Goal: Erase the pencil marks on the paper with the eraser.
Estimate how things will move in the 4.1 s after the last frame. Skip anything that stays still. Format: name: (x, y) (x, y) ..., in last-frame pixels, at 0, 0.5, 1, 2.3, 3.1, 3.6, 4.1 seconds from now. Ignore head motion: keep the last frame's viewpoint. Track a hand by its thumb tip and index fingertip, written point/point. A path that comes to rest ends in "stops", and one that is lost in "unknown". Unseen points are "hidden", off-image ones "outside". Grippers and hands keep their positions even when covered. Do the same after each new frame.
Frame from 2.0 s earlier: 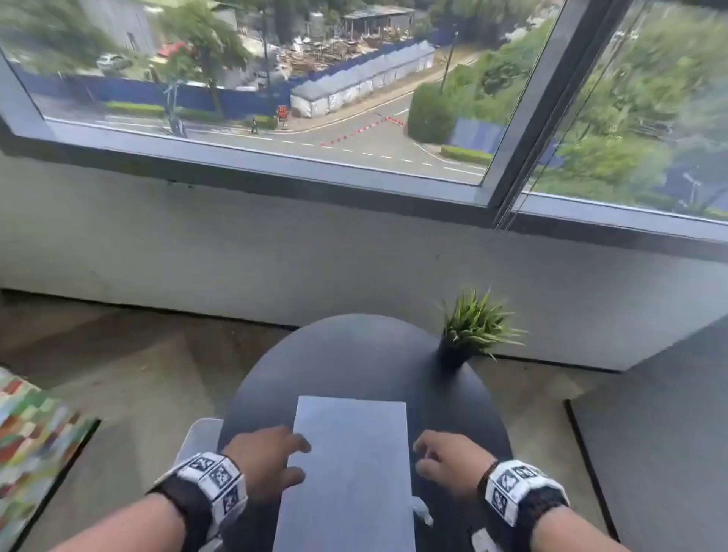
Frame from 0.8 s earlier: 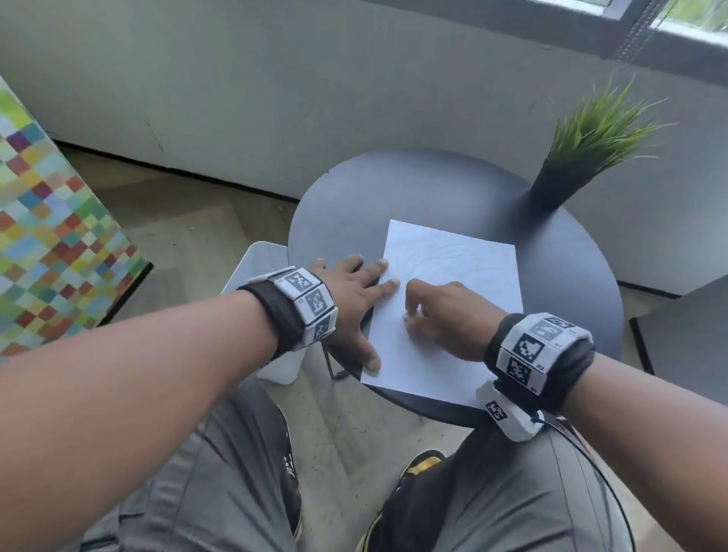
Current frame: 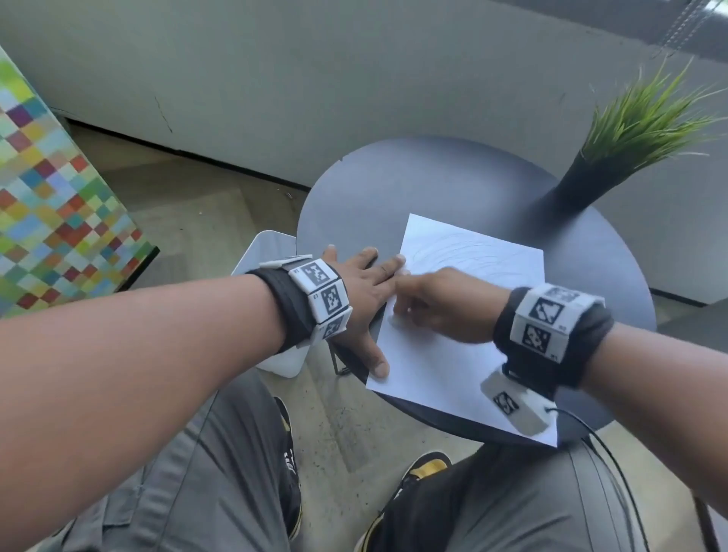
small white eraser: (397, 318) (405, 312) (414, 307) (427, 315) hidden hidden hidden
left hand: (388, 374)/(406, 271) (387, 375)/(408, 271) (386, 374)/(409, 271) (386, 383)/(422, 280) (386, 386)/(434, 291) (386, 386)/(435, 290) (403, 394)/(432, 287)
right hand: (408, 311)/(401, 310) (411, 310)/(405, 306) (423, 300)/(416, 297) (432, 311)/(432, 306) (413, 370)/(403, 360) (444, 335)/(434, 326) (421, 367)/(417, 360)

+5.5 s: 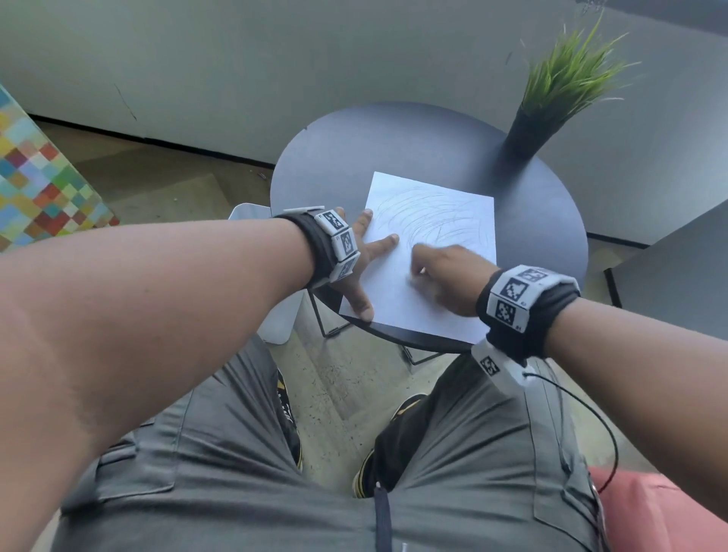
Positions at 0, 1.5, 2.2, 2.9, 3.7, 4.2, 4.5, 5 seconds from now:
small white eraser: (412, 279) hidden (436, 286) (452, 285) (461, 286) (466, 287) (451, 292) (443, 295)
left hand: (377, 321)/(398, 231) (394, 325)/(409, 239) (400, 325)/(431, 245) (396, 327)/(449, 262) stops
right hand: (418, 275)/(419, 271) (417, 308)/(412, 303) (436, 290)/(434, 287) (454, 280)/(456, 275) (441, 314)/(437, 307) (466, 283)/(469, 280) (454, 291)/(455, 284) (445, 296)/(444, 289)

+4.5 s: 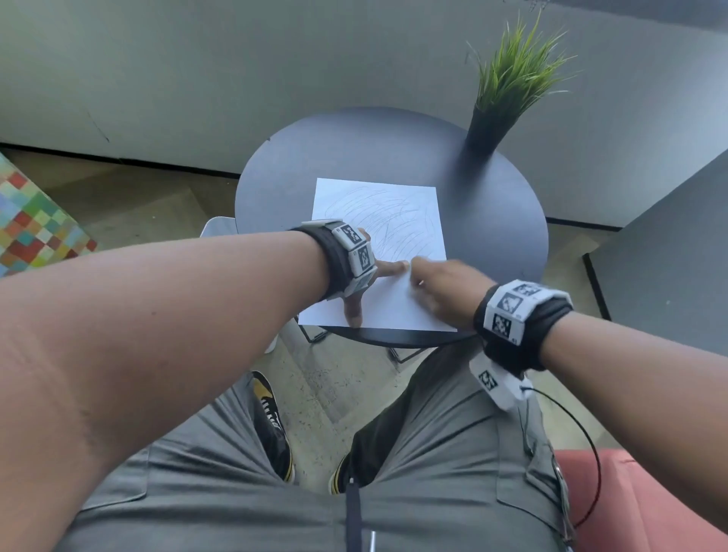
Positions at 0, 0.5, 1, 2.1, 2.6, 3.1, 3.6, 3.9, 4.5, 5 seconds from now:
white sheet of paper with pencil marks: (377, 252) (377, 252) (377, 252) (377, 252) (377, 252) (384, 261) (380, 265) (375, 266) (361, 273) (363, 275)
small white eraser: (414, 289) (406, 292) (409, 304) (425, 290) (424, 301) (425, 283) (411, 295) (420, 276) (423, 266) (397, 298)
left hand: (363, 327)/(412, 257) (364, 326)/(411, 256) (384, 329)/(400, 265) (385, 328)/(412, 261) (380, 332)/(413, 268) (404, 318)/(399, 248) (391, 337)/(395, 249) (392, 336)/(394, 248) (395, 322)/(401, 254) (394, 324)/(404, 246)
right hand: (416, 287)/(418, 281) (408, 293)/(408, 287) (409, 301)/(414, 294) (423, 286)/(432, 283) (422, 298)/(434, 295) (423, 280)/(430, 277) (413, 292)/(422, 288) (422, 274)/(430, 269) (424, 263)/(434, 262) (400, 295)/(406, 291)

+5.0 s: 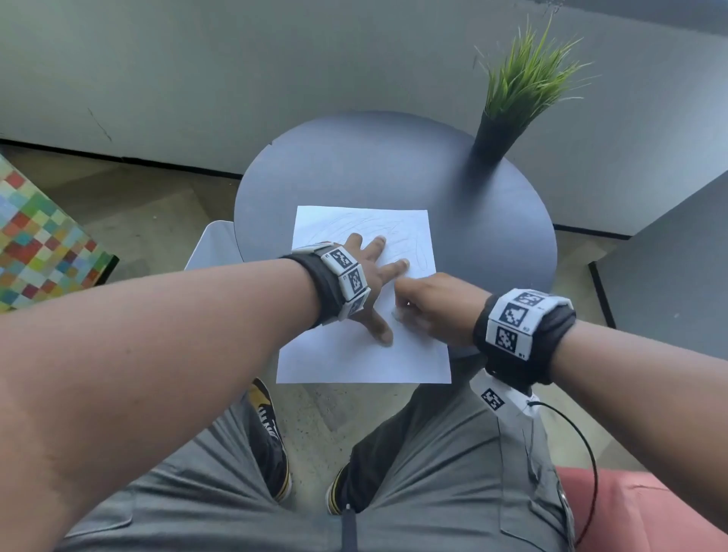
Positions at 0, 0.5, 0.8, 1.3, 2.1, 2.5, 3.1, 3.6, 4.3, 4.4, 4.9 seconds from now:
small white eraser: (399, 313) (420, 274) (420, 272) (416, 272) (411, 272) (408, 277) (402, 284) (397, 290) (396, 281) (396, 280) (395, 274)
left hand: (395, 341)/(407, 257) (399, 339)/(406, 255) (399, 341)/(407, 254) (385, 343)/(396, 255) (376, 345)/(393, 252) (376, 346)/(387, 252) (377, 347)/(385, 252) (380, 344)/(387, 252) (366, 348)/(374, 256) stops
right hand: (402, 310)/(409, 306) (424, 272)/(433, 267) (424, 269)/(432, 265) (416, 271)/(427, 268) (419, 270)/(424, 265) (393, 291)/(391, 284) (390, 283)/(395, 278) (399, 289)/(407, 285) (381, 307)/(378, 299) (381, 305)/(382, 298) (395, 270)/(403, 265)

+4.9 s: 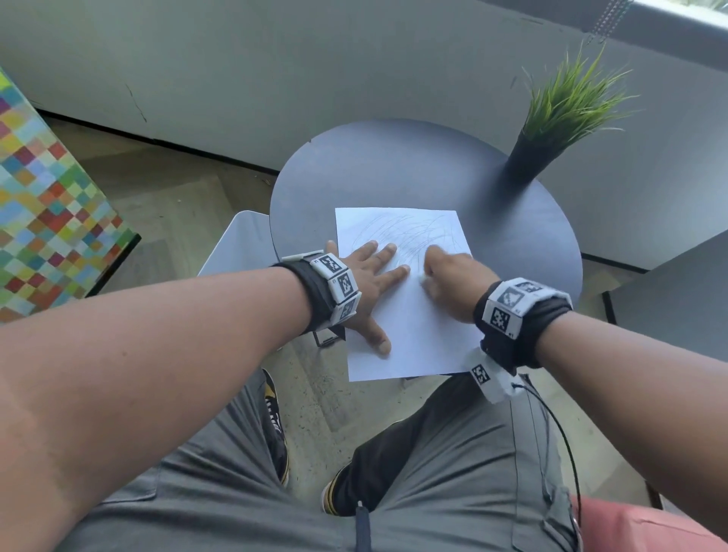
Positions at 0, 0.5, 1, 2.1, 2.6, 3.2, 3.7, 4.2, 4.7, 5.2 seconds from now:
white sheet of paper with pencil marks: (409, 287) (409, 287) (409, 287) (409, 287) (409, 287) (424, 313) stops
small white eraser: (424, 281) (415, 295) (405, 309) (398, 292) hidden hidden hidden (384, 266) (387, 268) (391, 270)
left hand: (392, 351)/(404, 261) (388, 356)/(407, 265) (385, 348)/(400, 261) (381, 349)/(390, 257) (381, 348)/(390, 257) (375, 335)/(372, 248) (374, 334)/(372, 247) (375, 334)/(372, 248) (374, 338)/(375, 248) (375, 338)/(379, 248)
right hand: (425, 277)/(432, 273) (405, 317)/(406, 313) (404, 306)/(415, 302) (402, 290)/(402, 283) (389, 292)/(386, 284) (377, 301)/(379, 295) (379, 266)/(377, 263) (382, 262)/(384, 260) (377, 294)/(370, 284) (396, 267)/(399, 264)

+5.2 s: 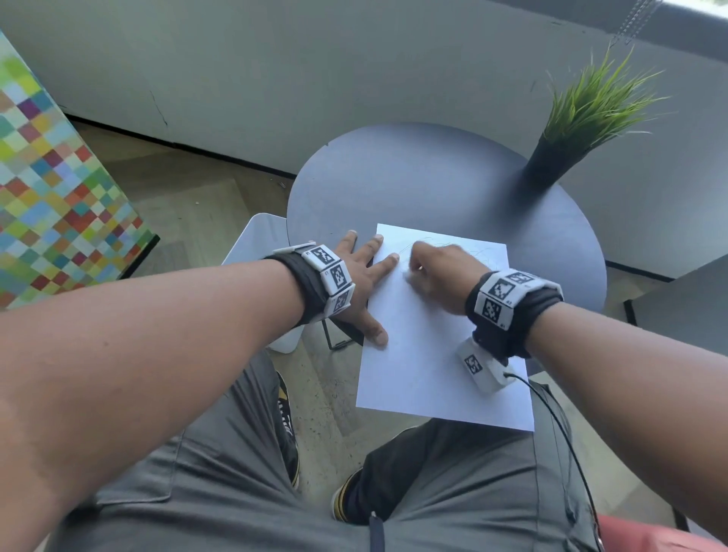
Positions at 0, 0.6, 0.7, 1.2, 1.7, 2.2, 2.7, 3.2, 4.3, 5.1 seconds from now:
small white eraser: (407, 274) (422, 274) (424, 274) (427, 277) (431, 279) (434, 281) (438, 282) (429, 292) hidden (427, 297)
left hand: (391, 343)/(395, 252) (393, 342)/(404, 256) (393, 343)/(406, 258) (390, 350)/(417, 263) (391, 348)/(419, 261) (394, 351)/(425, 263) (393, 352)/(425, 264) (409, 350)/(418, 263) (404, 356)/(421, 264) (413, 358)/(426, 262)
right hand: (412, 271)/(416, 269) (407, 299)/(404, 293) (428, 270)/(435, 268) (411, 316)/(402, 304) (434, 277)/(437, 274) (414, 321)/(404, 314) (445, 283)/(450, 278) (431, 290)/(436, 285) (404, 336)/(396, 322) (432, 293)/(437, 288)

